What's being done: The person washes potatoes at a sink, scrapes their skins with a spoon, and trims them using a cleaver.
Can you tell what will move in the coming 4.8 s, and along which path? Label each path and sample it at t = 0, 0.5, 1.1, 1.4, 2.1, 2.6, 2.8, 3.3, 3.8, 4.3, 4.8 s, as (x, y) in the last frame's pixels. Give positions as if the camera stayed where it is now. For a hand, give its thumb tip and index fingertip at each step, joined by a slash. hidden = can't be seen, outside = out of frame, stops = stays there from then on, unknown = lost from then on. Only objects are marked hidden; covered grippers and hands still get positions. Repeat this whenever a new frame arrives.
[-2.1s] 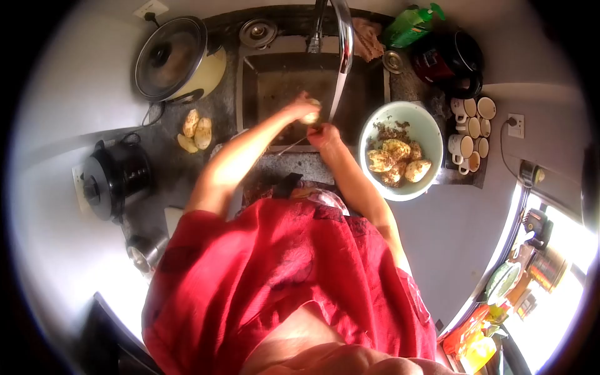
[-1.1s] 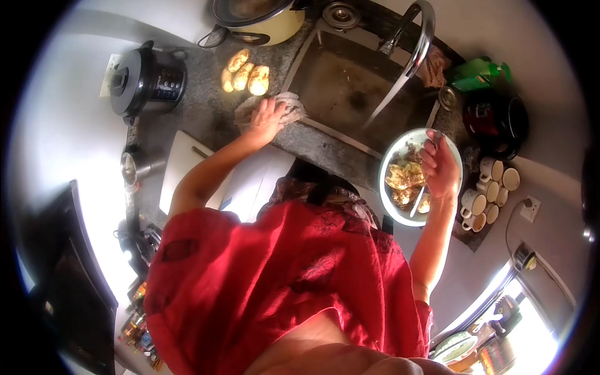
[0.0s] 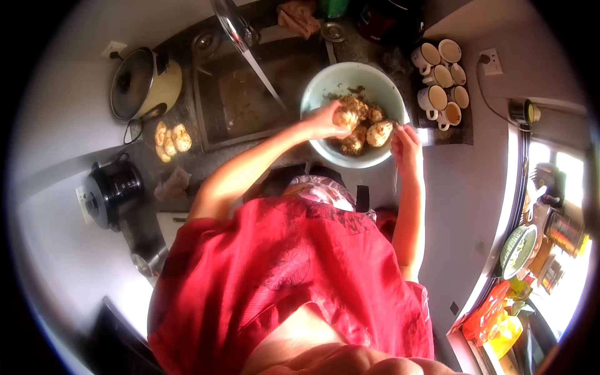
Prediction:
partly scraped potato: (345, 119) (280, 95) (250, 104) (246, 62) (247, 60) (243, 74) (243, 80) (240, 83) (236, 84) (236, 84) (233, 88)
long metal spoon: (396, 169) (291, 120) (277, 149) (282, 149) (266, 119) (242, 82) (253, 91) hidden hidden hidden hidden
metal faucet handle: (251, 36) (251, 36) (251, 36) (248, 38) (239, 37) (234, 38) stops
left hand: (344, 132)/(339, 108) (277, 80)/(287, 87) (249, 87)/(259, 95) (249, 52)/(255, 56) (241, 42)/(252, 47) (234, 61)/(241, 62) (234, 62)/(244, 64) (228, 67)/(241, 68) (221, 70)/(238, 73) (227, 71)/(235, 73) (221, 74)/(236, 77)
right hand: (398, 127)/(399, 135) (296, 117)/(295, 125) (271, 107)/(270, 113) (273, 110)/(272, 115) (262, 85)/(261, 90) (241, 81)/(243, 78) (253, 79)/(251, 82) (251, 82)/(249, 84) (246, 83)/(247, 84) (237, 86)/(240, 88) (237, 93)/(239, 92)

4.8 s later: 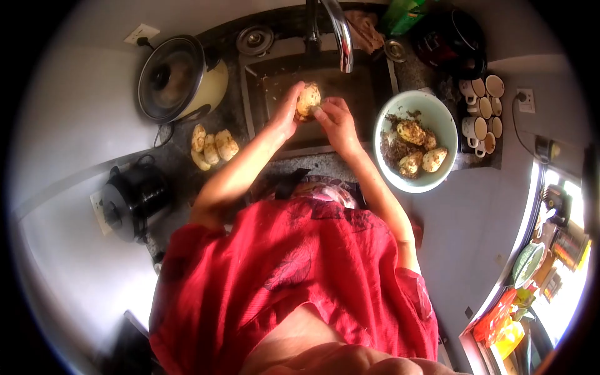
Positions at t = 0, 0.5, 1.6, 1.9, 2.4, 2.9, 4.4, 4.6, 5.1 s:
partly scraped potato: (307, 101) (308, 114) (301, 123) (302, 121) (302, 120) (297, 123) (295, 118) (298, 122) (295, 115)
long metal spoon: hidden (327, 104) (316, 114) (344, 148) (325, 104) (318, 109) (313, 111) (341, 157) (316, 110)
left hand: (298, 84)/(311, 89) (302, 91)/(315, 100) (300, 102)/(306, 106) (299, 101)/(307, 106) (298, 101)/(308, 105) (294, 100)/(306, 109) (287, 96)/(304, 108) (293, 104)/(307, 113) (289, 97)/(306, 107)

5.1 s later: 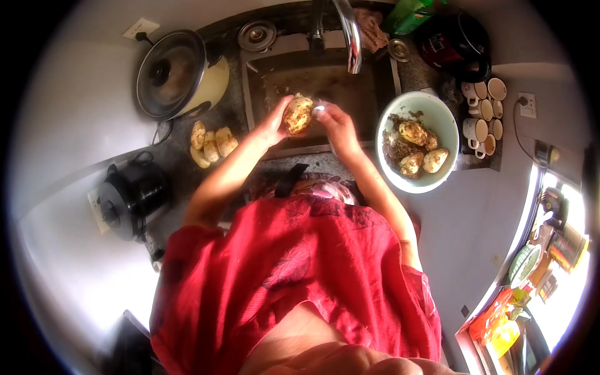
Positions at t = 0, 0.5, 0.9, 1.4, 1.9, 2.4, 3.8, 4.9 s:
partly scraped potato: (298, 114) (303, 110) (302, 111) (298, 115) (297, 123) (296, 129) (305, 129) (305, 129)
long metal spoon: (320, 110) (312, 115) (326, 105) (352, 116) (346, 104) (345, 108) hidden hidden
left hand: (293, 96)/(309, 106) (295, 91)/(307, 98) (296, 90)/(309, 101) (294, 96)/(309, 103) (291, 100)/(304, 112) (290, 103)/(303, 113) (299, 107)/(310, 114) (297, 104)/(315, 117)
right hand: (318, 111)/(315, 113) (316, 114)/(317, 110) (325, 106)/(324, 108) (308, 101)/(316, 111) (300, 99)/(309, 106) (302, 100)/(312, 107) (320, 84)/(325, 85) (323, 86)/(327, 87)

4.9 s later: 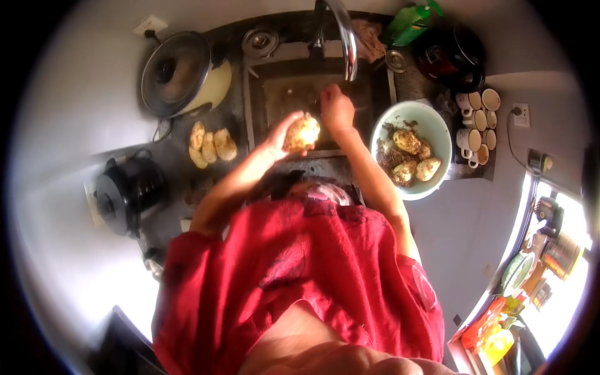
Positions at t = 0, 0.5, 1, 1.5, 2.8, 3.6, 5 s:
partly scraped potato: (302, 133) (301, 127) (304, 133) (307, 116) (302, 125) (311, 131) (299, 131)
left hand: (295, 109)/(312, 122) (295, 101)/(318, 116) (300, 109)/(317, 122) (298, 101)/(311, 103) (297, 106)/(310, 113) (307, 112)/(321, 123) (295, 119)/(308, 119)
right hand: (321, 93)/(325, 93) (331, 91)/(332, 93) (322, 94)/(325, 95) (334, 96)/(329, 102) (319, 95)/(321, 95) (326, 91)/(327, 94) (316, 104)/(318, 93)

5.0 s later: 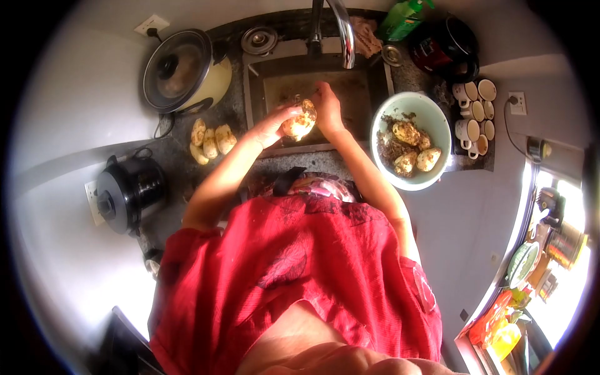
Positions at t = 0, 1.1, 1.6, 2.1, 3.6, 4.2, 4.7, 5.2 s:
partly scraped potato: (300, 120) (292, 112) (295, 114) (305, 113) (314, 135) (319, 141) (291, 130) (280, 118)
long metal spoon: hidden (342, 91) (349, 98) (364, 101) (365, 107) (365, 116) (341, 109) (341, 94)
left hand: (296, 108)/(308, 109) (282, 100)/(300, 99) (290, 99)/(300, 101) (303, 98)/(312, 98) (306, 117)/(318, 116) (306, 127)/(315, 121) (272, 114)/(292, 112) (267, 102)/(289, 103)
right hand: (316, 95)/(317, 85) (312, 99)/(312, 99) (319, 106)/(316, 107) (329, 106)/(327, 106) (339, 117)/(336, 120) (338, 124)/(334, 125) (316, 112)/(311, 111) (305, 105)/(304, 103)

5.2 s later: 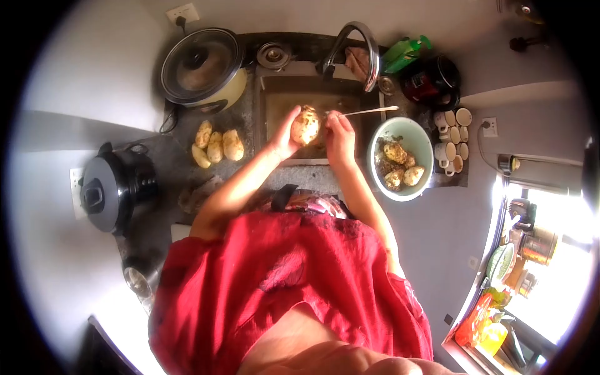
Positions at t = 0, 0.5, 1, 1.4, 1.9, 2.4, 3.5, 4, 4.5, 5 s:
long metal spoon: (362, 112) (358, 134) (367, 124) (368, 115) (365, 116) (365, 116) (360, 115) (355, 117) (351, 119) (358, 119)
left hand: (297, 109)/(314, 113) (299, 109)/(312, 113) (313, 108)/(321, 118) (320, 107)/(322, 115) (318, 107)/(318, 113) (310, 107)/(318, 120) (320, 142)/(316, 118) (321, 142)/(313, 114) (316, 142)/(308, 126) (322, 135)/(318, 123)
right hand: (331, 116)/(330, 115) (327, 125)/(328, 125) (343, 121)/(340, 122) (343, 115)/(340, 116) (338, 112)/(334, 113) (337, 112)/(332, 113) (331, 120)/(326, 121) (322, 124)/(318, 127) (324, 123)/(319, 126) (333, 125)/(329, 127)

